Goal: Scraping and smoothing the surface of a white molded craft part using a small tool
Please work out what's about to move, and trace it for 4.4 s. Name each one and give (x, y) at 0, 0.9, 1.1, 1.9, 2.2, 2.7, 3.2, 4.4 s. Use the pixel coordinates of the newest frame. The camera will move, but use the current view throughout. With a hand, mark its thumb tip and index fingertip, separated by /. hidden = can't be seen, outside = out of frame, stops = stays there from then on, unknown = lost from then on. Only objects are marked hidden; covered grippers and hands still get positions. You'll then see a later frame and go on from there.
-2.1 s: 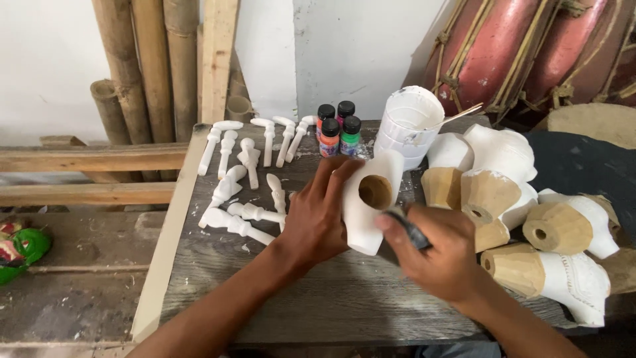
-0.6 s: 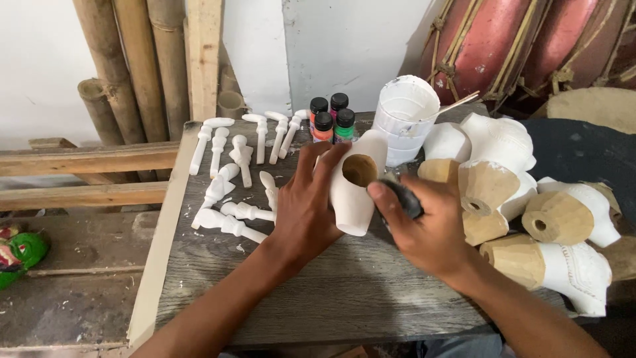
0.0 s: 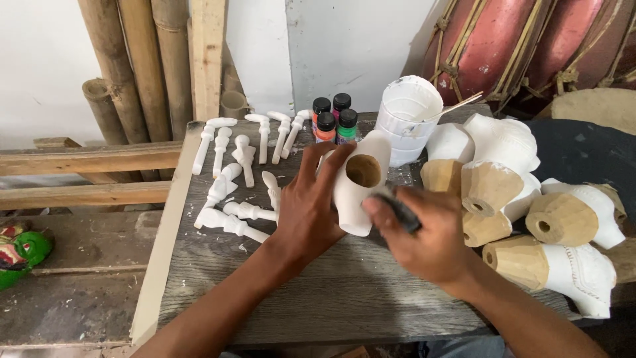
white wooden puppet torso: (361, 182) (344, 163) (346, 170) (351, 177) stops
folded dark sandpaper piece: (399, 211) (387, 167) (382, 186) (384, 199) (375, 215) (388, 196) (378, 212) (376, 219)
left hand: (354, 201)/(350, 147) (352, 196)/(330, 129) (347, 191)/(336, 132) (354, 189)/(340, 140) (351, 192)/(339, 138) (353, 194)/(342, 140) (354, 196)/(339, 140) (352, 190)/(337, 143)
right hand: (369, 198)/(388, 229) (364, 150)/(392, 178) (349, 178)/(386, 206) (356, 185)/(380, 216) (351, 196)/(378, 227) (365, 180)/(393, 212) (352, 197)/(375, 227) (346, 211)/(388, 230)

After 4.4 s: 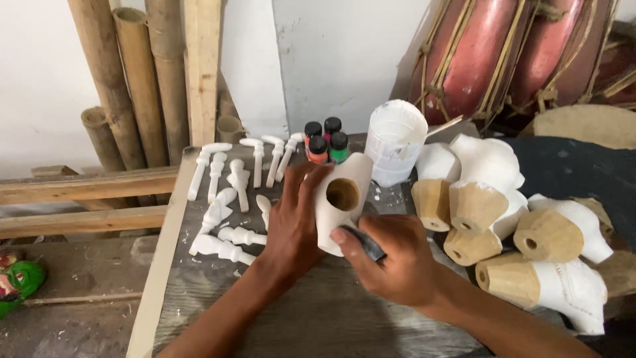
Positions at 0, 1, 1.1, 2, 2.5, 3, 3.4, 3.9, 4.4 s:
folded dark sandpaper piece: (365, 242) (366, 239) (367, 235) (373, 227) (361, 249) (375, 225) (374, 226) (361, 252) (373, 227)
left hand: (343, 212)/(326, 168) (340, 215)/(325, 168) (341, 214)/(327, 168) (342, 211)/(328, 169) (345, 213)/(334, 170) (343, 212)/(331, 171) (337, 214)/(331, 172) (333, 213)/(333, 175) (344, 215)/(338, 174)
right hand: (335, 234)/(377, 252) (336, 235)/(365, 252) (340, 226)/(371, 248) (346, 217)/(388, 241) (334, 235)/(360, 260) (348, 215)/(385, 238) (346, 221)/(372, 241) (332, 243)/(376, 265) (349, 215)/(375, 242)

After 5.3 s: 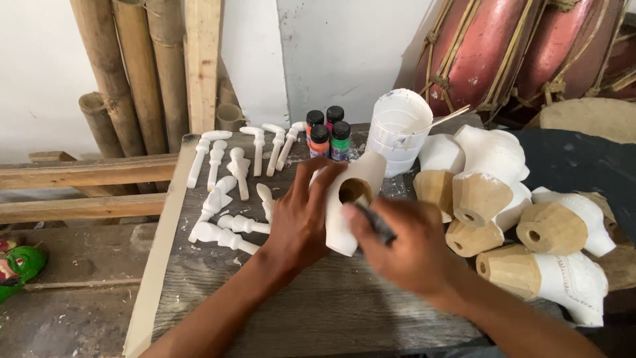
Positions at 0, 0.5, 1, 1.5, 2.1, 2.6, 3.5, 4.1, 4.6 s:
white wooden puppet torso: (352, 200) (351, 199) (349, 196) (342, 182) (350, 179) (332, 171) (330, 168) (341, 179) (345, 182)
folded dark sandpaper piece: (375, 222) (372, 227) (369, 234) (385, 196) (389, 184) (383, 199) (361, 170) (389, 161) (412, 156)
left hand: (334, 203)/(340, 166) (344, 202)/(340, 163) (357, 212)/(337, 161) (351, 203)/(327, 139) (351, 220)/(332, 143) (351, 206)/(315, 145) (351, 201)/(309, 128) (358, 212)/(324, 142) (359, 214)/(329, 145)
right hand: (348, 216)/(366, 234) (348, 215)/(363, 241) (336, 221)/(358, 243) (392, 180)/(391, 204) (391, 165)/(381, 172) (358, 192)/(355, 188) (360, 181)/(350, 174) (371, 175)/(393, 131) (382, 167)/(381, 165)

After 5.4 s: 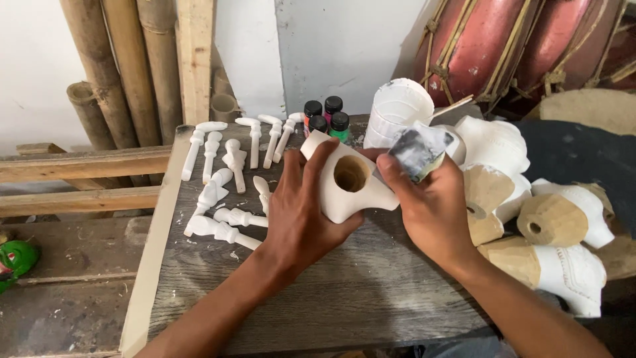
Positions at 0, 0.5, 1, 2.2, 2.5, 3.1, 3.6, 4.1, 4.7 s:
white wooden puppet torso: (348, 181) (348, 181) (344, 179) (339, 173) (339, 173) (350, 183) (353, 185) (359, 191) (354, 187)
folded dark sandpaper piece: (416, 152) (416, 154) (413, 156) (404, 162) (406, 163) (418, 151) (416, 152) (419, 151) (413, 160)
left hand: (360, 215)/(332, 143) (361, 215)/(332, 143) (357, 211)/(330, 142) (356, 207)/(321, 135) (354, 206)/(321, 134) (361, 217)/(332, 147) (365, 220)/(339, 145) (367, 226)/(348, 154) (365, 223)/(341, 147)
right hand: (385, 159)/(386, 168) (384, 164)/(382, 161) (382, 163)/(382, 172) (366, 177)/(358, 149) (370, 175)/(357, 147) (385, 160)/(386, 162) (379, 159)/(372, 153) (381, 158)/(381, 154) (376, 168)/(377, 159)

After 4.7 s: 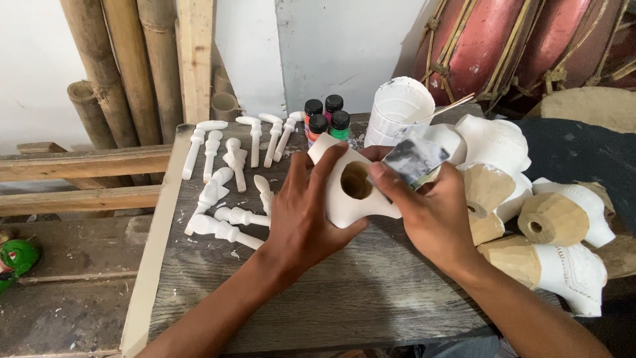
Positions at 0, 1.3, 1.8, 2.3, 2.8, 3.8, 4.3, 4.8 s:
white wooden puppet torso: (354, 186) (341, 173) (340, 172) (344, 176) (344, 177) (342, 174) (342, 174) (338, 170)
folded dark sandpaper piece: (413, 159) (405, 170) (406, 178) (422, 164) (408, 174) (432, 162) (432, 159) (415, 173)
left hand: (365, 222)/(341, 146) (359, 206)/(324, 136) (357, 208)/(324, 135) (355, 209)/(328, 140) (359, 214)/(331, 141) (358, 207)/(325, 137) (356, 207)/(323, 137) (357, 206)/(320, 134)
right hand: (376, 167)/(377, 159) (368, 181)/(362, 156) (369, 181)/(362, 146) (385, 171)/(386, 162) (367, 179)/(364, 148) (389, 160)/(371, 162) (390, 155)/(389, 165) (379, 168)/(361, 146)

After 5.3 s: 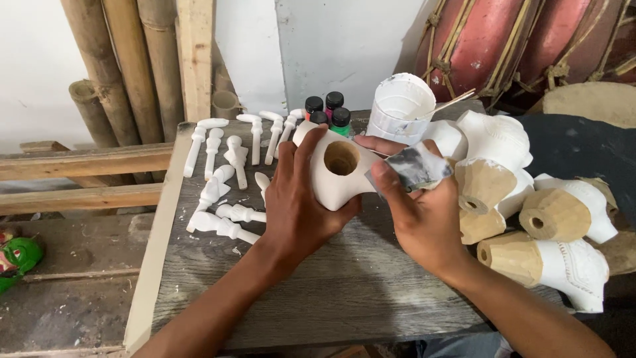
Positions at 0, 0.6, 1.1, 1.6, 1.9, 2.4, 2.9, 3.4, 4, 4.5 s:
folded dark sandpaper piece: (415, 168) (417, 162) (406, 178) (389, 199) (385, 200) (399, 190) (391, 197) (397, 197) (408, 180) (381, 208)
right hand: (376, 165)/(363, 142) (378, 164)/(370, 148) (368, 178)/(378, 136) (361, 178)/(382, 194) (349, 188)/(377, 202) (363, 179)/(381, 133) (351, 190)/(376, 140) (356, 183)/(377, 136) (370, 167)/(386, 131) (347, 194)/(368, 194)

